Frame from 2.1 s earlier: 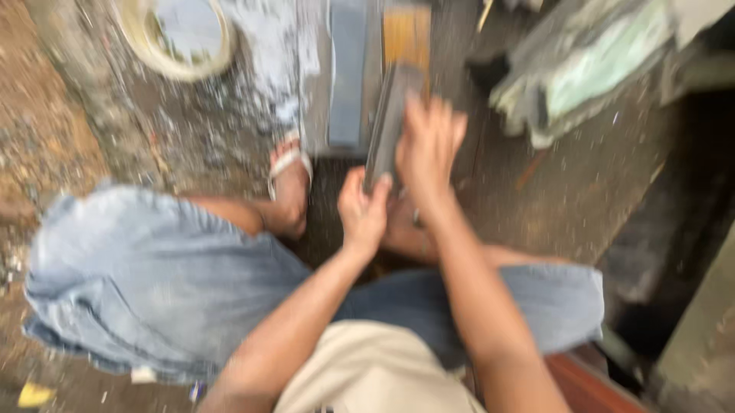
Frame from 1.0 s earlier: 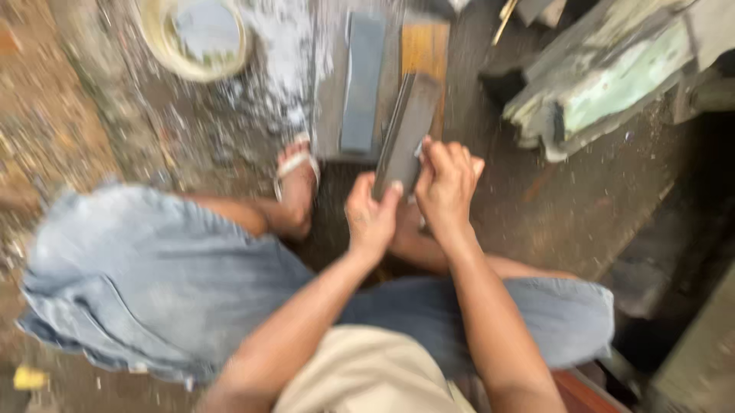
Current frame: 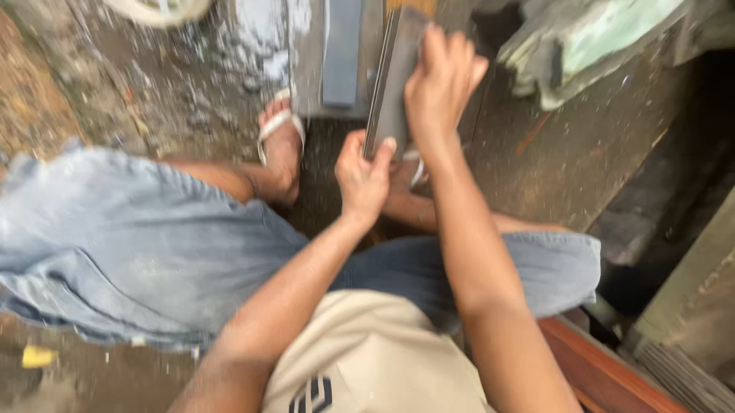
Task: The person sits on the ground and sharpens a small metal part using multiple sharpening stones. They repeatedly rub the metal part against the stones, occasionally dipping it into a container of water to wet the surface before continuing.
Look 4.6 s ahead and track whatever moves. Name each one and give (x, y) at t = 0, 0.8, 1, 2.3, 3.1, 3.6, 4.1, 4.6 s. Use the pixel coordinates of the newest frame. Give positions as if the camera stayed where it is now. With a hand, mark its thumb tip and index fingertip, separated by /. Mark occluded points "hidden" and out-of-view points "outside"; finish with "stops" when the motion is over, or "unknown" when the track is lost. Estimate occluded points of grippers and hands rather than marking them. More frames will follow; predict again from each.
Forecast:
dark gray-brown sharpening stone: (396, 83) (393, 84) (392, 79) (381, 75) (384, 63) (393, 68) stops
small slotted metal blade: (412, 97) (412, 104) (419, 33) (455, 163) (439, 187) (438, 112) (404, 125) (406, 122)
left hand: (389, 143)/(381, 137) (389, 141)/(377, 132) (386, 141)/(378, 137) (367, 125)/(360, 122) (366, 109)/(364, 105) (358, 100)/(371, 112) (371, 124)/(366, 123) (376, 129)/(362, 120)
right hand: (423, 90)/(423, 63) (415, 96)/(417, 62) (420, 88)/(422, 55) (485, 159)/(461, 132) (451, 170)/(448, 164) (443, 100)/(444, 103) (406, 114)/(416, 115) (404, 113)/(411, 120)

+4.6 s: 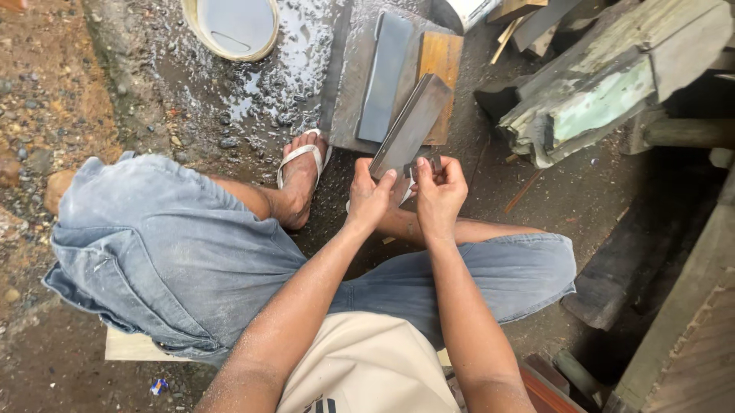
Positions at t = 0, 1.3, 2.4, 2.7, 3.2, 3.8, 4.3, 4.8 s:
small slotted metal blade: (423, 168) (455, 114) hidden hidden hidden (432, 148) (447, 172) (447, 166)
right hand: (422, 159)/(426, 166) (434, 120)/(441, 121) (436, 99)/(448, 92) (437, 105)/(451, 95) (429, 120)/(441, 103) (422, 144)/(432, 127) (442, 167)/(439, 168) (438, 161)/(438, 164)

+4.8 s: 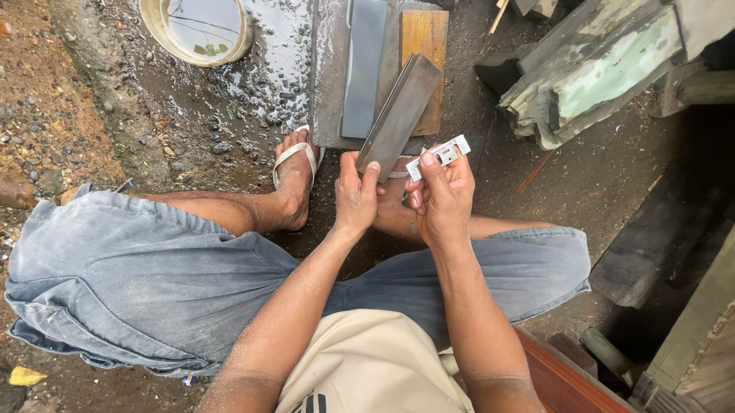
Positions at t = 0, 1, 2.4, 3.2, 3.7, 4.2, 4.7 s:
small slotted metal blade: (438, 157) (449, 73) hidden hidden (413, 129) (443, 174) (480, 227)
right hand: (428, 153)/(428, 156) (422, 92)/(430, 88) (422, 75)/(431, 62) (424, 91)/(433, 92) (407, 117)/(421, 94) (435, 171)/(433, 172) (494, 226)/(474, 239)

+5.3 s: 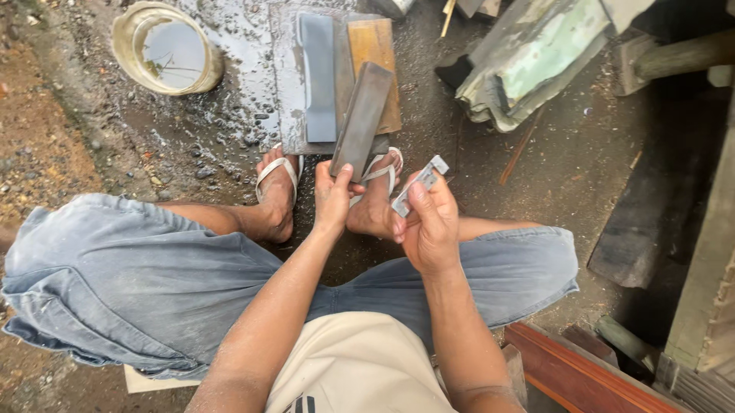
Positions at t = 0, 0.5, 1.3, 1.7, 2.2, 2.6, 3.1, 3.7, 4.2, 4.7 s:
dark gray-brown sharpening stone: (361, 122) (360, 123) (354, 122) (357, 120) (354, 116) (355, 119) (359, 121) (353, 117) (364, 104) (363, 103)
small slotted metal blade: (419, 186) (414, 175) (389, 101) (398, 84) (375, 136) (385, 144) (399, 154) (429, 169) (437, 162) (394, 127)
left hand: (348, 166)/(343, 163) (348, 168)/(344, 165) (350, 171)/(344, 165) (352, 172)/(348, 167) (349, 171)/(345, 164) (350, 170)/(343, 164) (346, 169)/(344, 164) (327, 144)/(329, 146) (355, 140)/(350, 137) (283, 123)/(290, 136)
right hand: (425, 186)/(412, 188) (409, 173)/(404, 176) (375, 119)/(378, 112) (379, 107)/(385, 101) (377, 116)/(384, 97) (382, 113)/(393, 102) (390, 160)/(386, 158) (425, 169)/(415, 170) (436, 160)/(430, 159) (377, 138)/(385, 128)

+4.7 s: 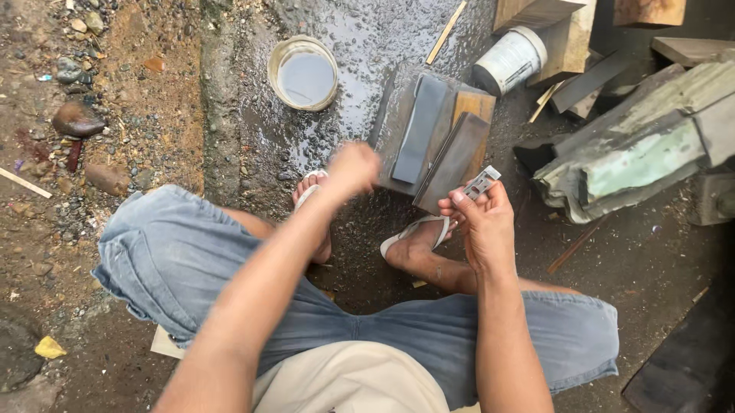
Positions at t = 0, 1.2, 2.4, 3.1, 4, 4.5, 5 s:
small slotted metal blade: (477, 188) (469, 170) (413, 168) (406, 181) (420, 150) (413, 165) (412, 170)
left hand: (374, 156)/(375, 169) (422, 130)/(431, 132) (384, 180)/(391, 182) (374, 186)/(384, 185) (363, 183)/(372, 179) (369, 181)/(376, 179) (367, 177)/(376, 176)
right hand: (459, 194)/(468, 187) (471, 161)/(462, 162) (411, 192)/(412, 169) (401, 200)/(413, 163) (414, 175)/(422, 146) (414, 177)/(422, 150) (400, 195)/(418, 162)

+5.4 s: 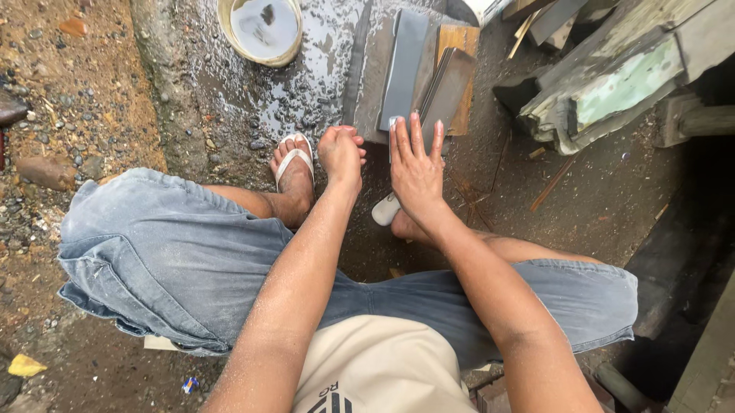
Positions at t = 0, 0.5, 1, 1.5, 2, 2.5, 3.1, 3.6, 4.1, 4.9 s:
small slotted metal blade: (393, 133) (409, 142) (437, 160) (462, 155) (460, 162) (448, 162) (462, 164) (568, 132) (570, 118) (401, 110)
left hand: (346, 133)/(354, 130) (363, 112)/(371, 113) (427, 157)/(418, 159) (437, 143)/(442, 143) (440, 163)/(442, 151) (435, 166)/(436, 157) (443, 149)/(458, 137) (443, 126)/(456, 87) (433, 108)/(443, 94) (362, 132)/(367, 133)
right hand: (399, 160)/(396, 125) (422, 148)/(417, 147) (460, 157)/(440, 159) (474, 167)/(460, 153) (480, 165)/(457, 166) (484, 162)/(459, 162) (486, 169)/(473, 156) (563, 153)/(572, 140) (562, 136)/(567, 130) (397, 123)/(409, 107)

